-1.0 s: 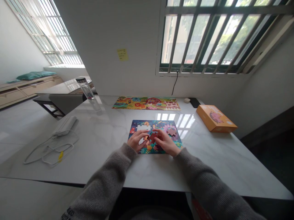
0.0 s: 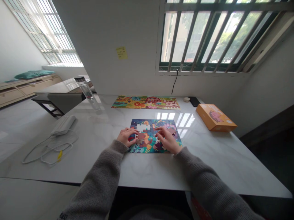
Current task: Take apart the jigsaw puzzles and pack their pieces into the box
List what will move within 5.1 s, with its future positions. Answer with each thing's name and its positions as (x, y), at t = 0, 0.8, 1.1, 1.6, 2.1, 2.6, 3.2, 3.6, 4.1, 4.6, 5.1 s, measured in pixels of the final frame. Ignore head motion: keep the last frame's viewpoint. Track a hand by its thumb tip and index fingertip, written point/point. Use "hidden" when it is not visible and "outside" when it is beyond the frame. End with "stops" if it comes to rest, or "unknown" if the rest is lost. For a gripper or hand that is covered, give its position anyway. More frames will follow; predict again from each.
reddish-brown puzzle piece: (142, 136) (142, 138) (149, 142) (152, 139) (149, 138) (141, 138) (140, 139) (140, 138) (143, 138) (145, 135) (139, 131)
left hand: (136, 138)/(137, 135) (137, 140)/(139, 136) (145, 144)/(147, 141) (147, 144)/(148, 141) (145, 142)/(147, 139) (137, 142)/(138, 139) (136, 143)/(139, 140) (136, 141)/(139, 139) (138, 137)/(141, 137) (142, 143)/(143, 138) (136, 135)/(138, 131)
right hand: (158, 134)/(155, 131) (155, 137)/(152, 134) (152, 138)/(149, 134) (153, 136)/(152, 133) (155, 134)/(153, 130) (156, 136)/(153, 131) (155, 139)/(151, 134) (154, 140)/(150, 135) (149, 138)/(145, 132) (148, 136)/(146, 130) (151, 136)/(148, 131)

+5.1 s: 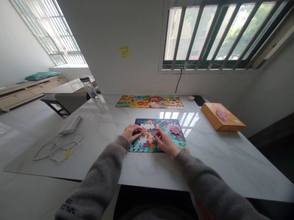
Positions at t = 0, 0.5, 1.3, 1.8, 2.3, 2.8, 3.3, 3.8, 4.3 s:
reddish-brown puzzle piece: (176, 130) (176, 130) (176, 130) (176, 130) (176, 130) (176, 130) (177, 130) (171, 128) (154, 140)
left hand: (140, 134)/(142, 130) (141, 134)/(143, 131) (138, 132)/(139, 130) (138, 133)/(140, 132) (141, 137)/(144, 134) (141, 136)/(144, 134) (141, 136)/(143, 134) (142, 134)/(144, 132) (151, 144)/(154, 139)
right hand: (155, 136)/(152, 130) (154, 141)/(151, 139) (154, 141)/(151, 139) (153, 139)/(150, 137) (149, 139)/(144, 134) (174, 130)/(172, 125) (174, 134)/(176, 129) (172, 133)/(170, 126) (157, 143)/(153, 136)

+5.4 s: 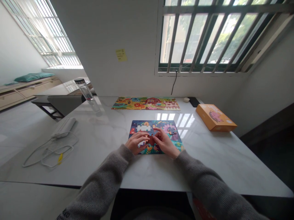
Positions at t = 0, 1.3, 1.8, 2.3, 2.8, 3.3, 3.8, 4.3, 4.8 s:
reddish-brown puzzle piece: (151, 141) (141, 140) (142, 141) (142, 141) hidden hidden hidden hidden hidden
dark blue puzzle piece: (172, 132) (172, 132) (172, 132) (172, 132) (173, 131) (162, 132) (154, 138) (156, 134) (156, 134)
left hand: (148, 145)/(150, 140) (137, 144)/(138, 142) (137, 143)/(139, 143) (138, 142)/(140, 141) (138, 142)/(140, 141) (142, 137)/(143, 137) (153, 137)/(154, 135) (153, 139)/(154, 132) (152, 139)/(153, 132)
right hand: (153, 136)/(152, 129) (156, 140)/(151, 137) (155, 140)/(150, 138) (153, 143)/(149, 144) (170, 132)/(175, 128) (164, 132)/(166, 134) (155, 139)/(159, 142) (159, 134)/(160, 138) (159, 139)/(158, 130)

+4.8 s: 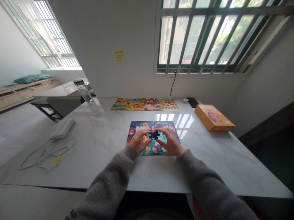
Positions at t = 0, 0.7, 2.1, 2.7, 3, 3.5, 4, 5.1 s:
dark blue puzzle piece: (154, 135) (145, 129) (147, 129) (148, 129) (147, 130) (148, 129) hidden hidden
dark blue puzzle piece: (171, 133) (171, 133) (171, 133) (171, 133) (171, 133) (171, 131) (173, 131) (154, 137)
left hand: (150, 140)/(151, 132) (140, 134)/(142, 131) (143, 131)/(146, 129) (144, 130)/(147, 129) (143, 131)/(148, 130) (144, 133)/(147, 132) (145, 134)/(147, 133) (153, 137)/(153, 134)
right hand: (158, 139)/(156, 130) (159, 137)/(157, 128) (155, 144)/(151, 139) (153, 137)/(148, 133) (150, 137)/(147, 131) (168, 130)/(168, 127) (169, 133)/(172, 130) (156, 134)/(157, 135)

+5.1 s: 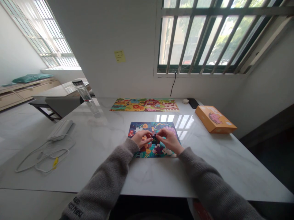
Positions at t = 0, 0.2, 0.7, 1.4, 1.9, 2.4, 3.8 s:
dark blue puzzle piece: (154, 139) (154, 139) (154, 134) (138, 130) (139, 130) (140, 130) hidden
left hand: (153, 139)/(153, 136) (153, 137)/(152, 135) (153, 141)/(154, 130) (136, 131)/(138, 128) (136, 132)/(139, 130) (142, 134)/(144, 131) (130, 158)/(133, 150)
right hand: (156, 136)/(158, 137) (155, 137)/(158, 138) (158, 133)/(160, 134) (157, 136)/(155, 135) (156, 139)/(153, 138) (155, 140)/(152, 140) (177, 158)/(172, 152)

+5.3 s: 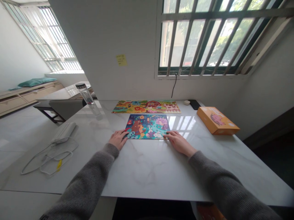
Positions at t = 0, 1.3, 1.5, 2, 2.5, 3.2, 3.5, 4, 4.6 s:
left hand: (127, 137)/(129, 132) (127, 136)/(129, 131) (136, 141)/(138, 139) (157, 150)/(155, 153) (153, 149)/(153, 150) (153, 149)/(153, 150) (153, 149)/(153, 150) (128, 133)/(130, 131) (126, 133)/(126, 131)
right hand: (171, 138)/(163, 136) (171, 136)/(163, 133) (169, 140)/(163, 135) (160, 151)/(156, 151) (161, 155)/(155, 152) (161, 155)/(156, 153) (162, 155)/(156, 152) (176, 139)/(172, 134) (172, 132)/(169, 129)

